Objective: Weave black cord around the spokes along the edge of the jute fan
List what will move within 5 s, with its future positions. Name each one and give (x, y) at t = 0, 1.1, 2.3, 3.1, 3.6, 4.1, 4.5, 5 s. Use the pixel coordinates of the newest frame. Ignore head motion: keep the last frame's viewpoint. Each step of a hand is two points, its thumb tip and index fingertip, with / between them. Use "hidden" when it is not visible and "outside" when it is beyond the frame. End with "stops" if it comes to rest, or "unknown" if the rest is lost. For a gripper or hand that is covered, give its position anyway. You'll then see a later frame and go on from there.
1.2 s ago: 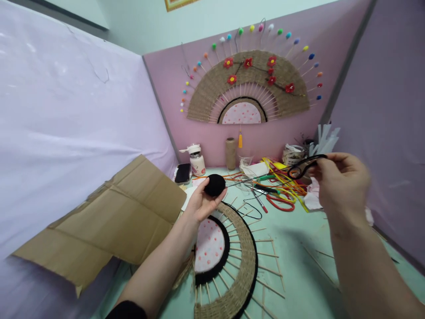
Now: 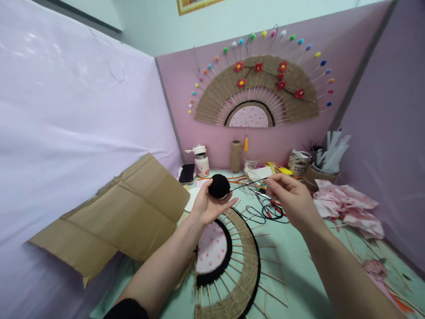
ball of black cord: (219, 186) (228, 186) (229, 185) (224, 183) (220, 182) (224, 184) (224, 186) (220, 185)
loose black cord: (262, 207) (244, 202) (244, 212) (264, 210) (277, 212) (283, 217) (274, 216) (286, 217)
left hand: (214, 179)/(222, 180) (224, 184)/(224, 177) (223, 192)/(220, 188) (215, 189)/(216, 186) (212, 188)/(214, 186) (214, 190)/(216, 187) (214, 190)/(215, 187) (215, 186)/(211, 185)
right hand: (267, 180)/(268, 185) (239, 200)/(241, 193) (239, 197)/(239, 196) (264, 188)/(271, 173) (331, 166)/(326, 169) (273, 187)/(278, 184) (262, 182)/(259, 190) (331, 164)/(331, 164)

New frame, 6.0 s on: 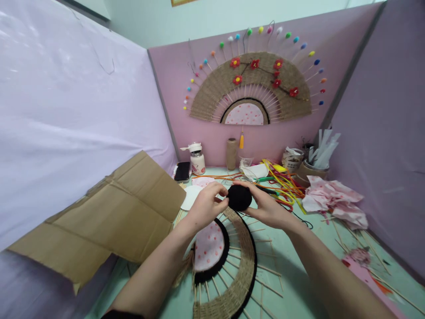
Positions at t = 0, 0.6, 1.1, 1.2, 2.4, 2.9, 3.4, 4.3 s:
ball of black cord: (239, 198) (208, 179) (223, 187) (228, 192) (228, 193) (208, 177) (218, 182) (206, 177)
loose black cord: (296, 217) (280, 212) (278, 213) (278, 213) (278, 213) (288, 214) stops
left hand: (226, 199)/(229, 198) (198, 181)/(199, 180) (212, 187)/(212, 185) (215, 190)/(216, 188) (213, 190)/(215, 188) (200, 179)/(199, 179) (208, 183)/(207, 181) (198, 179)/(197, 178)
right hand: (238, 207)/(233, 183) (339, 163)/(337, 167) (258, 187)/(261, 175) (256, 186)/(251, 172) unknown

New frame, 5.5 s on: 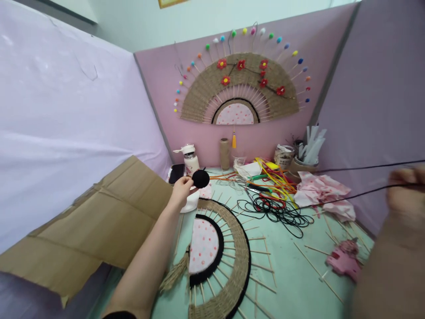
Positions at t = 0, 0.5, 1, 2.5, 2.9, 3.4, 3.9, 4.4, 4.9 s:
ball of black cord: (201, 179) (211, 166) stops
loose black cord: hidden (287, 212) (269, 213) (276, 220) (279, 220) (281, 221) (283, 217) stops
unfinished jute fan with black trim: (222, 251) (222, 251) (222, 251) (222, 221) (221, 220) (221, 216) (218, 214) (214, 212) (213, 207)
left hand: (196, 177)/(194, 180) (213, 172)/(210, 170) (204, 222)/(195, 211) (205, 181)/(200, 182) (206, 180)/(202, 179) (205, 176)/(202, 176) (200, 173)/(199, 174) (196, 172)/(196, 172) (194, 168)/(193, 170)

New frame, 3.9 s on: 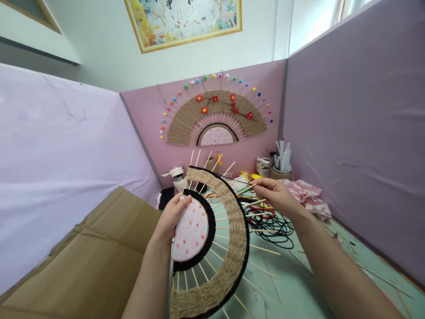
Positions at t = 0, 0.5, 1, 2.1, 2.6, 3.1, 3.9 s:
unfinished jute fan with black trim: (212, 236) (209, 234) (208, 229) (199, 223) (200, 219) (200, 218) (196, 211)
left hand: (191, 197)/(191, 198) (188, 196)/(187, 196) (185, 193)/(184, 194) (175, 191)/(175, 192) (174, 191)/(172, 192) (174, 192)/(173, 192) (167, 190)/(166, 191)
right hand: (253, 187)/(248, 187) (258, 184)/(254, 183) (244, 194)/(240, 193) (250, 188)/(246, 187) (246, 194)/(239, 191) (244, 200)/(235, 198) (250, 191)/(245, 190)

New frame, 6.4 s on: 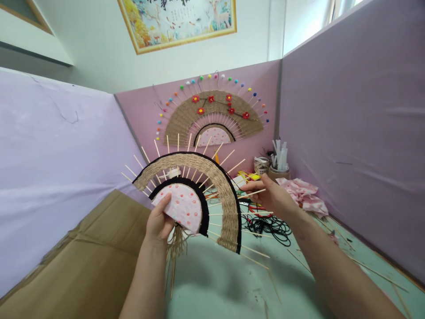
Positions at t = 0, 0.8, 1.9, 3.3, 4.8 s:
unfinished jute fan with black trim: (191, 187) (186, 185) (184, 181) (171, 178) (177, 178)
left hand: (172, 196)/(174, 191) (170, 194)/(171, 190) (167, 192)/(168, 188) (154, 193)/(155, 189) (160, 193)/(161, 190)
right hand: (260, 173)/(242, 190) (255, 179)/(245, 182) (262, 175)/(240, 194) (261, 183)/(250, 189) (263, 202)/(255, 203)

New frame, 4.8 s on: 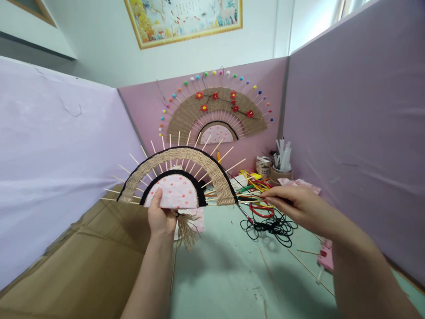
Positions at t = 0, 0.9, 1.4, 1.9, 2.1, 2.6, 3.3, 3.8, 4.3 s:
loose black cord: (270, 228) (254, 238) (264, 228) (268, 227) (269, 228) (269, 229) (266, 248) (268, 235) (270, 229)
unfinished jute fan with black trim: (179, 175) (180, 174) (181, 175) (182, 175) (182, 175) (183, 176) (193, 178) (186, 176) (195, 183)
left hand: (162, 189)/(163, 186) (163, 189)/(165, 186) (164, 189)/(165, 186) (166, 189)/(167, 186) (166, 189)/(166, 185) (167, 189)/(167, 185) (176, 190)/(177, 185) (171, 189)/(171, 185) (178, 192)/(180, 187)
right hand: (267, 201)/(259, 201) (236, 217)/(229, 222) (256, 197)/(259, 205) (275, 199)/(281, 208) (275, 196)/(278, 206) (276, 204)/(277, 211) (238, 201)/(235, 206) (258, 185)/(255, 188) (276, 178)/(272, 178)

